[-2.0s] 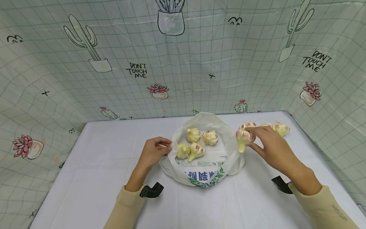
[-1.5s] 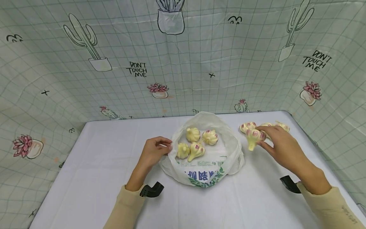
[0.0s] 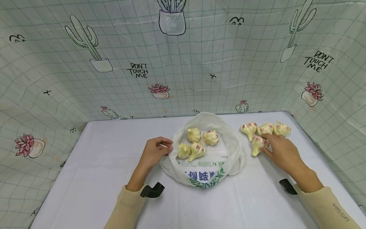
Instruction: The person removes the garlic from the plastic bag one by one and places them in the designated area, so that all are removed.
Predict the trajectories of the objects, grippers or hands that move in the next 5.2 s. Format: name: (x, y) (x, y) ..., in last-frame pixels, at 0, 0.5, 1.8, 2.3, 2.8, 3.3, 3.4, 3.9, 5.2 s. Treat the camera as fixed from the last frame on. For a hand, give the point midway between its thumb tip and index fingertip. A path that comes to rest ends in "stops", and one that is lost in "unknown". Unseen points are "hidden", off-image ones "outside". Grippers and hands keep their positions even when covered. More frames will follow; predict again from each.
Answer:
garlic bulb with purple streaks: (197, 151) (197, 151) (197, 151) (197, 151) (197, 151) (197, 151) (197, 151) (196, 151) (197, 159)
right hand: (261, 142) (260, 142) (247, 142) (227, 146) (214, 149) (204, 150) (202, 150) (198, 150) (197, 156)

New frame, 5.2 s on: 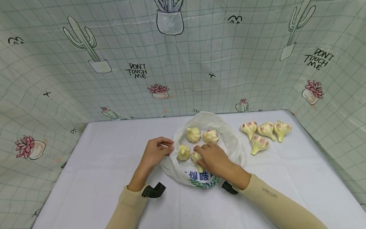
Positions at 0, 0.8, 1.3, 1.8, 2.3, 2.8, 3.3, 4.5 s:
garlic bulb with purple streaks: (197, 158) (209, 153) (221, 148) (237, 144) (254, 142) (269, 143) (277, 143) (275, 146)
right hand: (197, 155) (207, 149) (219, 146) (236, 142) (253, 141) (267, 140) (275, 140) (273, 143)

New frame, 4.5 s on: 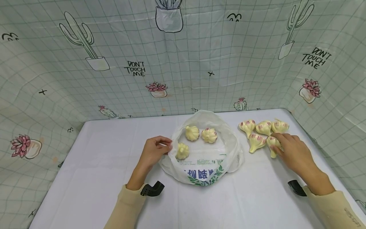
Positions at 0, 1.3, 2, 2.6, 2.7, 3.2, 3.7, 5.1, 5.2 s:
pale yellow garlic bulb: (182, 151) (182, 151) (182, 151) (182, 151) (182, 151) (182, 151) (182, 151) (185, 157) (188, 159)
right hand: (271, 141) (271, 142) (250, 144) (222, 146) (217, 145) (199, 146) (190, 146) (187, 155) (187, 155)

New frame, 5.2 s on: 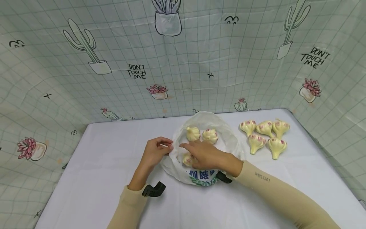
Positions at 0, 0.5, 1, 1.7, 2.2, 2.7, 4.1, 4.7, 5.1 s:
pale yellow garlic bulb: (189, 160) (193, 161) (207, 153) (210, 149) (187, 151) (187, 151) (189, 167) (190, 169) (193, 170)
right hand: (187, 156) (194, 159) (206, 153) (220, 152) (207, 150) (190, 151) (190, 167) (191, 167) (193, 169)

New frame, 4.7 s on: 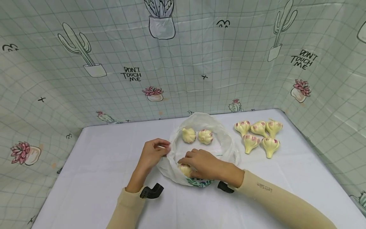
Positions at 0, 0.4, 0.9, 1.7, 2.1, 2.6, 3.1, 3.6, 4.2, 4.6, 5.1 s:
pale yellow garlic bulb: (186, 169) (188, 170) (196, 161) (243, 147) (268, 146) (287, 144) (291, 144) (288, 144) stops
right hand: (187, 167) (189, 169) (199, 159) (245, 147) (269, 147) (288, 145) (292, 145) (288, 144) (289, 138) (265, 136) (227, 137)

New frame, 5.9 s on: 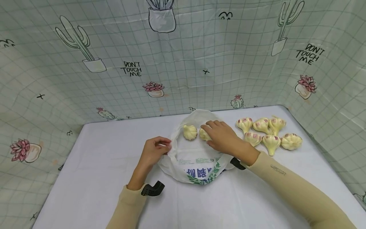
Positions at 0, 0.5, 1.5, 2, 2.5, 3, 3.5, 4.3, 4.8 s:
garlic bulb with purple streaks: (205, 134) (204, 135) (206, 141) (216, 136) (238, 132) (252, 139) (257, 151) (256, 156) (256, 155)
right hand: (206, 134) (204, 135) (206, 141) (217, 136) (238, 133) (252, 139) (256, 150) (255, 154) (254, 151)

